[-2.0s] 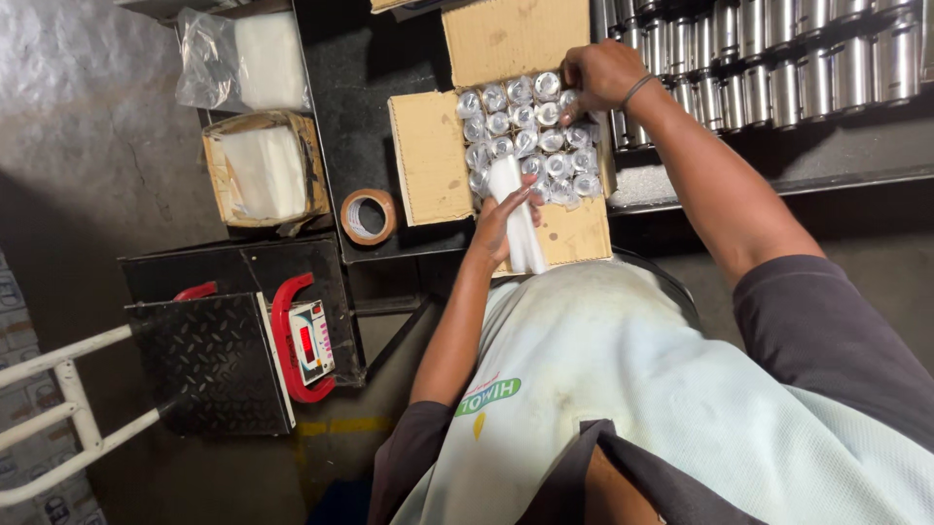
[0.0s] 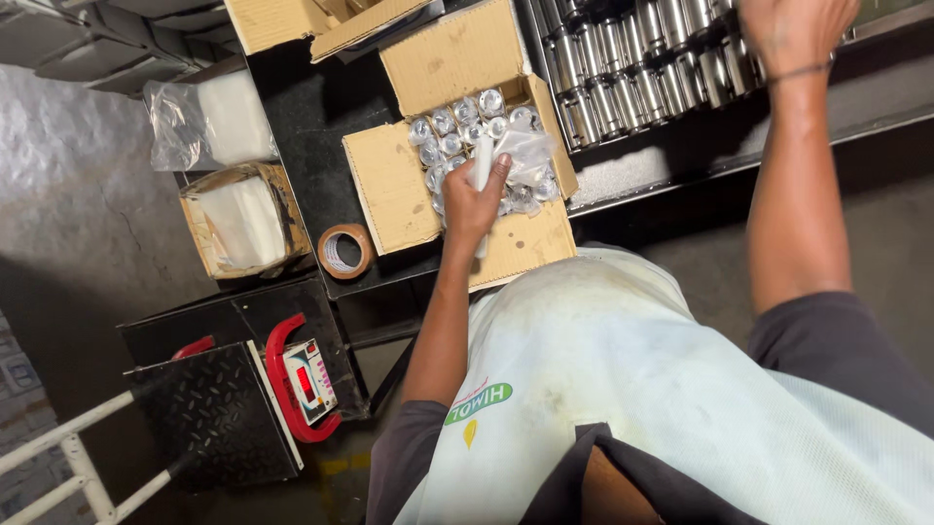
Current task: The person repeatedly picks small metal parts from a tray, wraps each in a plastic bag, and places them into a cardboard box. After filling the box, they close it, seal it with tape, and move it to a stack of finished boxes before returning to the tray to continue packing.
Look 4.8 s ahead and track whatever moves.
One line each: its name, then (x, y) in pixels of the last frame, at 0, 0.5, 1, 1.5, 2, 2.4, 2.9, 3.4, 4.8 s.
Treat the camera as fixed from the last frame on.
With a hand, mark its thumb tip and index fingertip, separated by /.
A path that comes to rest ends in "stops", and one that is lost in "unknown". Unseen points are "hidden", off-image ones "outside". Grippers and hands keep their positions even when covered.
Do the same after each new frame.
white cardboard box full of wrapped parts: (482, 163) (482, 163) (482, 163) (483, 158) (482, 167) (469, 229) (471, 234) (471, 237) (481, 231)
roll of brown packing tape: (344, 251) (344, 251) (344, 251) (344, 251) (344, 251) (344, 251) (344, 251) (344, 251) (488, 214)
bundle of white plastic bags: (482, 182) (490, 196) (447, 248) (449, 269) (439, 259) (384, 248) (410, 231) (435, 231) (490, 260)
shiny metal cylinder part: hidden (536, 171) (522, 90) (529, 99) (529, 99) (529, 99) hidden hidden hidden
small clear plastic bag: (525, 155) (529, 184) (522, 93) (529, 99) (529, 99) (529, 99) hidden hidden hidden
left hand: (506, 159)/(501, 177) (504, 163)/(511, 168) (456, 213)/(461, 217) (464, 269)/(451, 259) (448, 215)/(454, 230) (430, 241)/(356, 208) (440, 224)/(414, 201) (449, 221)/(443, 182) (495, 246)/(486, 222)
right hand: (740, 10)/(742, 15) (536, 178)/(523, 169) (505, 115)/(503, 93) (512, 199)/(519, 161) (562, 207)/(566, 208) (517, 173)/(539, 113) (483, 278)/(476, 212) (556, 212)/(565, 186) (510, 235)/(509, 219)

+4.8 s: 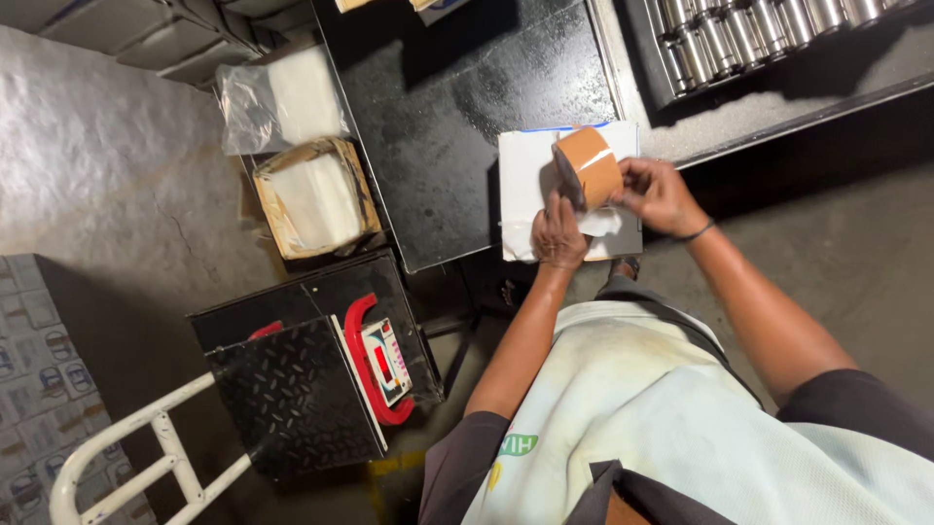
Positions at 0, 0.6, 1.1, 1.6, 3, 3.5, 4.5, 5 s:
white cardboard box full of wrapped parts: (569, 193) (570, 193) (570, 196) (570, 195) (574, 190) (574, 190) (382, 361) (336, 383)
roll of brown packing tape: (587, 168) (577, 168) (567, 176) (562, 209) (566, 274) (445, 225) (473, 183) (473, 183)
bundle of white plastic bags: (572, 227) (565, 228) (550, 235) (551, 257) (482, 320) (483, 319) (457, 427) (430, 433)
left hand: (577, 213)/(568, 188) (592, 211)/(570, 177) (596, 208)/(554, 191) (590, 256)/(569, 250) (499, 318)/(491, 307) (492, 289)/(492, 291) (436, 411)/(444, 400) (406, 422)/(419, 419)
right hand: (604, 193)/(601, 177) (576, 155)/(571, 146) (533, 143)/(535, 134) (503, 154)/(524, 137) (542, 250)/(555, 258) (452, 264)/(444, 256) (315, 297)/(322, 304) (296, 310)/(305, 309)

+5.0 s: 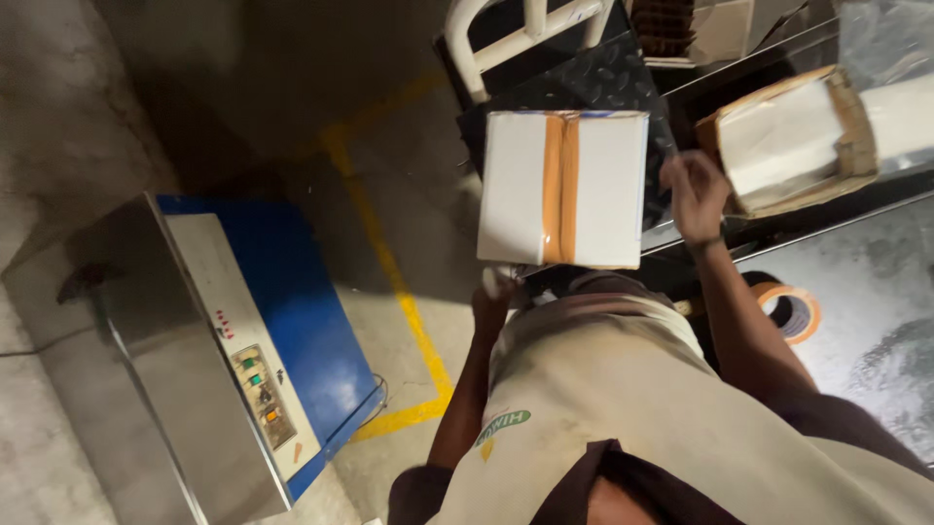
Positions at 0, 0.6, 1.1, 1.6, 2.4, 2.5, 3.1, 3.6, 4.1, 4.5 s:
white cardboard box full of wrapped parts: (563, 190) (581, 189) (570, 360) outside outside outside outside outside outside hidden
bundle of white plastic bags: (493, 284) (461, 197) (536, 431) outside outside outside outside outside outside outside
left hand: (507, 261)/(499, 265) (498, 190)/(502, 195) (538, 387)/(551, 372) outside outside outside outside outside outside outside
right hand: (675, 150)/(667, 155) (657, 78)/(619, 104) (527, 295)/(515, 294) outside outside outside outside outside outside outside

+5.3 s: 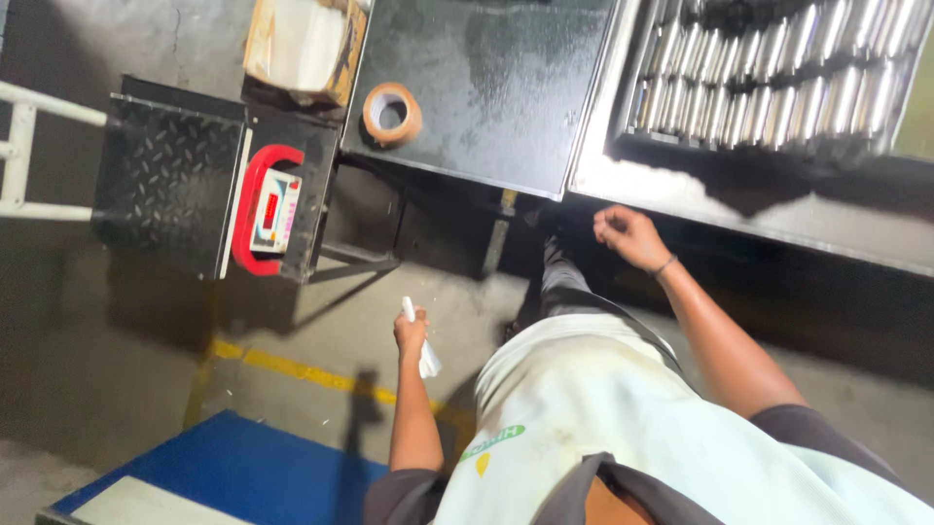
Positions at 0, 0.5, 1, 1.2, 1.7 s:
partly filled cardboard box with dividers: hidden outside outside (548, 48) (557, 113)
bundle of white plastic bags: (419, 338) (464, 338) (433, 116) (448, 60) (473, 125)
left hand: (425, 298)/(425, 299) (475, 313)/(475, 322) (454, 108)/(447, 100) (473, 57)/(456, 34) (496, 116)/(481, 98)
right hand: (595, 224)/(593, 219) outside (546, 86)/(573, 25) (548, 155)/(575, 120) (584, 195)/(596, 179)

